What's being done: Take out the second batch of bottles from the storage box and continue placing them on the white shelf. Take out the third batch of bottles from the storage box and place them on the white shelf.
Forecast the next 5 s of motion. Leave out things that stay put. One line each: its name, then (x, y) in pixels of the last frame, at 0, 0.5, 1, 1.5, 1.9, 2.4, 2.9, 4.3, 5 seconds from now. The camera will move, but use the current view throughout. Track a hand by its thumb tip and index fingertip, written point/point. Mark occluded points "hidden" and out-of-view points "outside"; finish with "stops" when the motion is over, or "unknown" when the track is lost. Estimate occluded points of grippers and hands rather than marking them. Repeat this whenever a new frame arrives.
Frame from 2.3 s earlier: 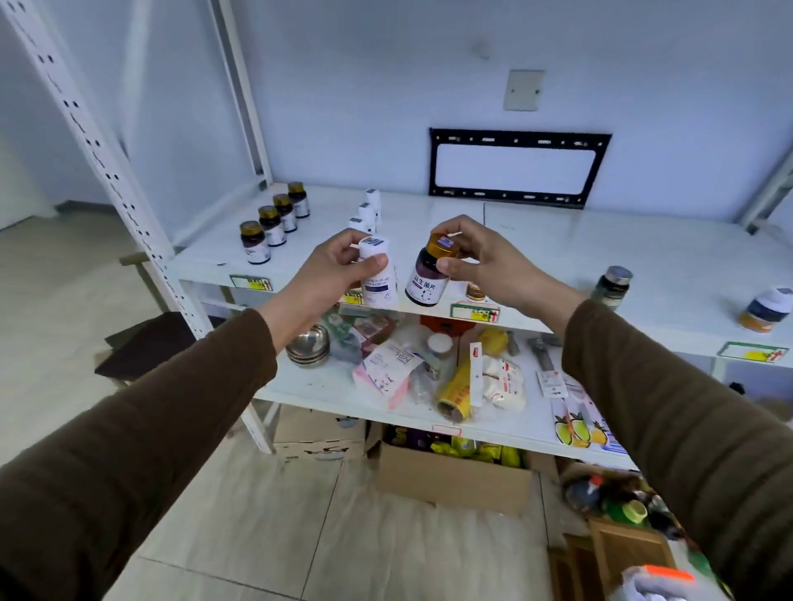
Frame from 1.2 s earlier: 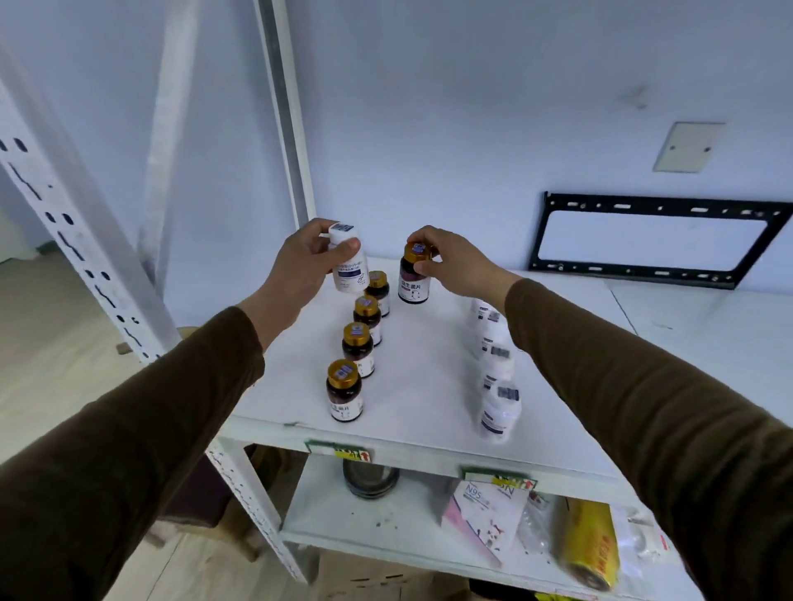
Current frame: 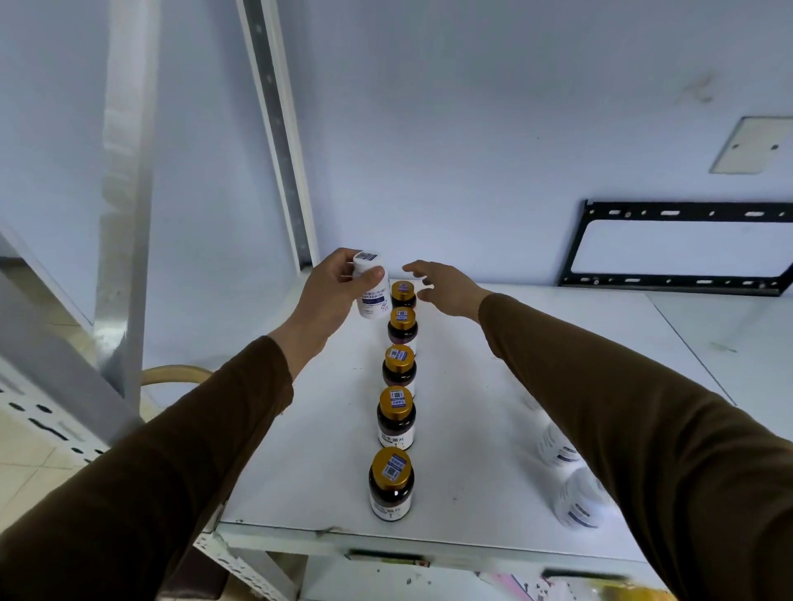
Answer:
white bottle with blue label: (370, 285) (454, 280) (636, 316) outside (698, 313) (564, 293) (546, 311) (560, 324) (560, 324)
left hand: (377, 270)/(371, 257) (463, 261)/(455, 246) (642, 296)/(623, 281) outside/(770, 333) (670, 290)/(648, 278) (556, 285)/(541, 274) (538, 306)/(530, 294) outside outside
right hand: (422, 295)/(408, 270) (509, 296)/(499, 284) (671, 348)/(660, 325) outside outside/(774, 363) (665, 369)/(649, 349) (663, 363)/(648, 347) outside outside

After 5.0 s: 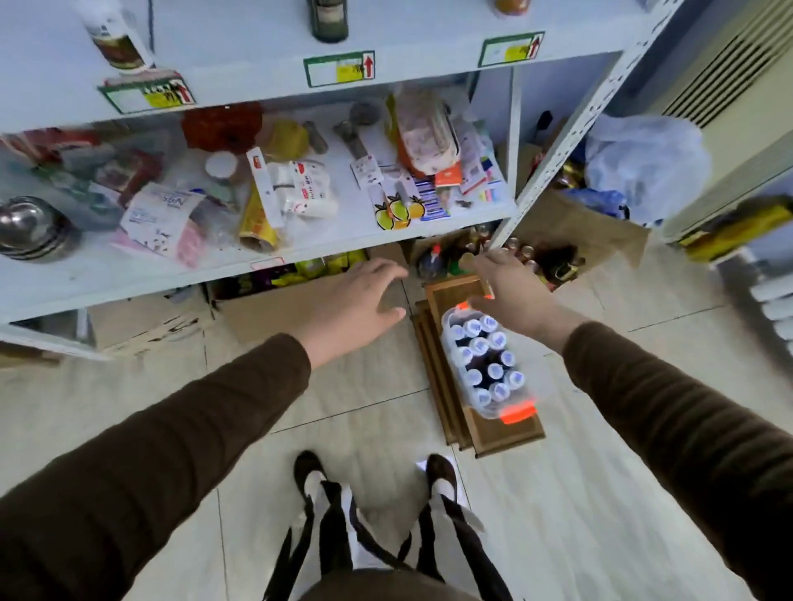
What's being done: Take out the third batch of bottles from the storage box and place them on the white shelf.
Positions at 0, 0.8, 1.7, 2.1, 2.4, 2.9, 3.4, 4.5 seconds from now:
white bottle with brown label: hidden (488, 344) (486, 346) (480, 276) (468, 180) (375, 108) outside outside
dark green bottle with silver cap: hidden (511, 357) (505, 354) (529, 278) (550, 183) (490, 71) outside outside
left hand: (403, 308)/(406, 272) (485, 352)/(486, 334) (481, 347)/(485, 336) (482, 274)/(482, 257) (476, 168)/(472, 137) (379, 75)/(376, 43) outside outside
right hand: (471, 302)/(463, 264) (524, 364)/(510, 346) (520, 359)/(510, 345) (545, 275)/(533, 256) (574, 161)/(557, 134) outside outside outside

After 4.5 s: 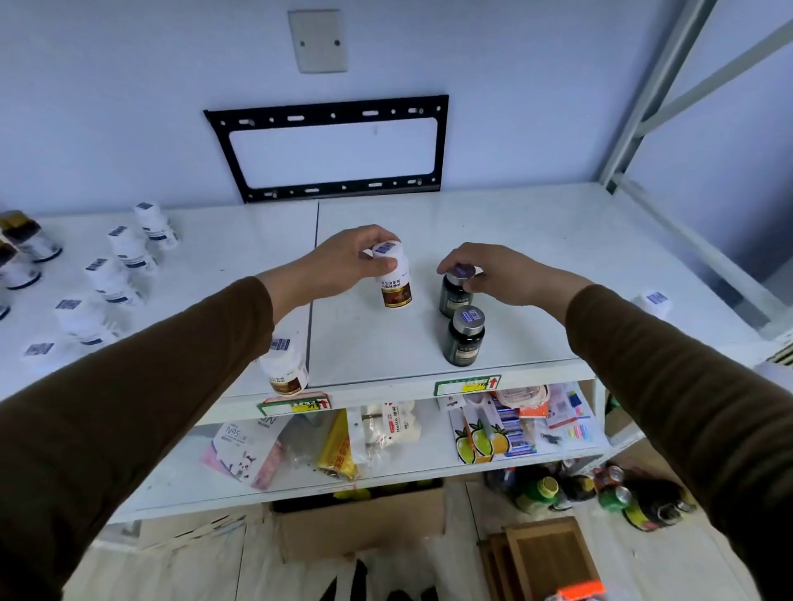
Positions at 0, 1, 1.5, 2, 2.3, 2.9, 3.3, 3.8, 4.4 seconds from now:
white bottle with brown label: (393, 274) (299, 301) (287, 312) stops
left hand: (395, 262)/(400, 246) (299, 296)/(308, 276) (287, 316)/(293, 296) (288, 311)/(294, 283) (271, 294)/(272, 251) (402, 501)/(406, 439) outside outside outside
right hand: (470, 286)/(443, 276) (368, 293)/(356, 275) (348, 309)/(337, 295) (341, 325)/(331, 307) (353, 328)/(349, 293) (514, 501)/(500, 439) outside outside outside

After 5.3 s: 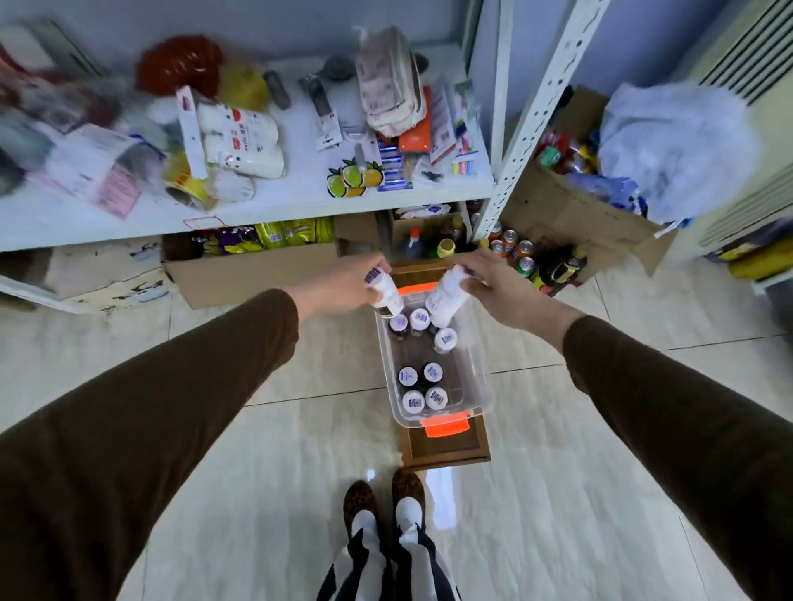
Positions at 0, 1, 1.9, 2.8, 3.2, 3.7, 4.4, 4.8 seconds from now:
white bottle with brown label: (384, 291) outside outside outside outside outside outside outside
white bottle with brown label: (447, 296) outside outside outside outside outside outside outside
left hand: (376, 297)/(387, 276) outside outside outside outside outside outside outside

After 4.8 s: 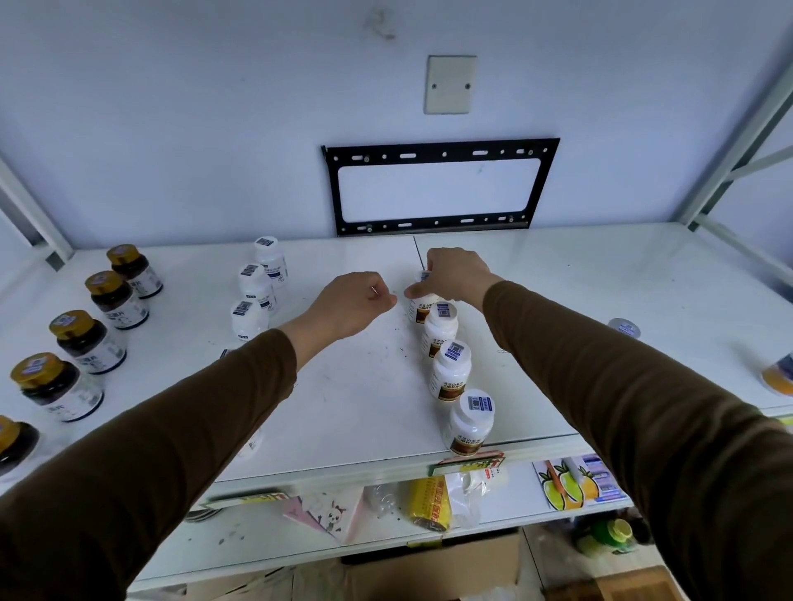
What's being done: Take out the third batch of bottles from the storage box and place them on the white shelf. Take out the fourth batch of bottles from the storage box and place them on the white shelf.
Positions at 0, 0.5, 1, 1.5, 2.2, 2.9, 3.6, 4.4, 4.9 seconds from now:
left hand: (394, 296)/(385, 301) (405, 300)/(399, 287) (487, 382)/(475, 348) outside/(638, 589) outside outside outside outside outside
right hand: (401, 292)/(431, 274) (439, 287)/(457, 260) (563, 388)/(560, 336) outside/(712, 563) outside outside outside outside outside

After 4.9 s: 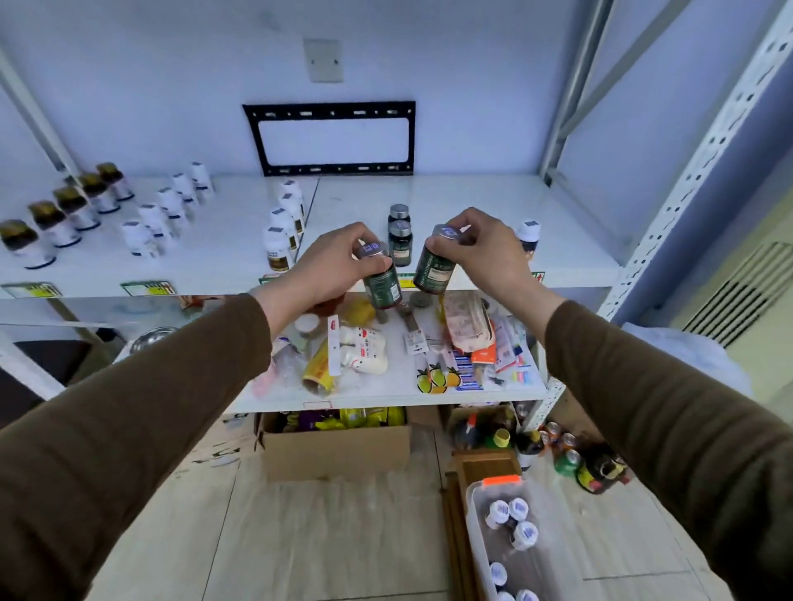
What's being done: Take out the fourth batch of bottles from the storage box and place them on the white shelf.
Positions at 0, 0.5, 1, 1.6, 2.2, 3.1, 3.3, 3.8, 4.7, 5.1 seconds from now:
dark green bottle with silver cap: (379, 275) (333, 193) (354, 167) (362, 177) (384, 181) (391, 188) (392, 187) (392, 187) hidden hidden
dark green bottle with silver cap: (437, 259) (382, 185) (399, 171) (393, 206) (394, 206) (394, 206) (394, 206) (394, 206) hidden hidden
left hand: (391, 257)/(380, 249) (346, 179)/(340, 174) (367, 159)/(360, 154) (374, 173)/(368, 170) (404, 174)/(380, 175) (407, 176)/(388, 181) (394, 165)/(384, 158) (384, 182)/(385, 164) (501, 467)/(502, 447) (514, 551)/(517, 528)
right hand: (428, 239)/(448, 237) (373, 163)/(396, 167) (389, 160)/(405, 158) (385, 204)/(401, 197) (405, 184)/(424, 187) (416, 188)/(427, 190) (420, 181)/(431, 175) (436, 197)/(443, 179) (551, 493)/(546, 473) (547, 586)/(542, 565)

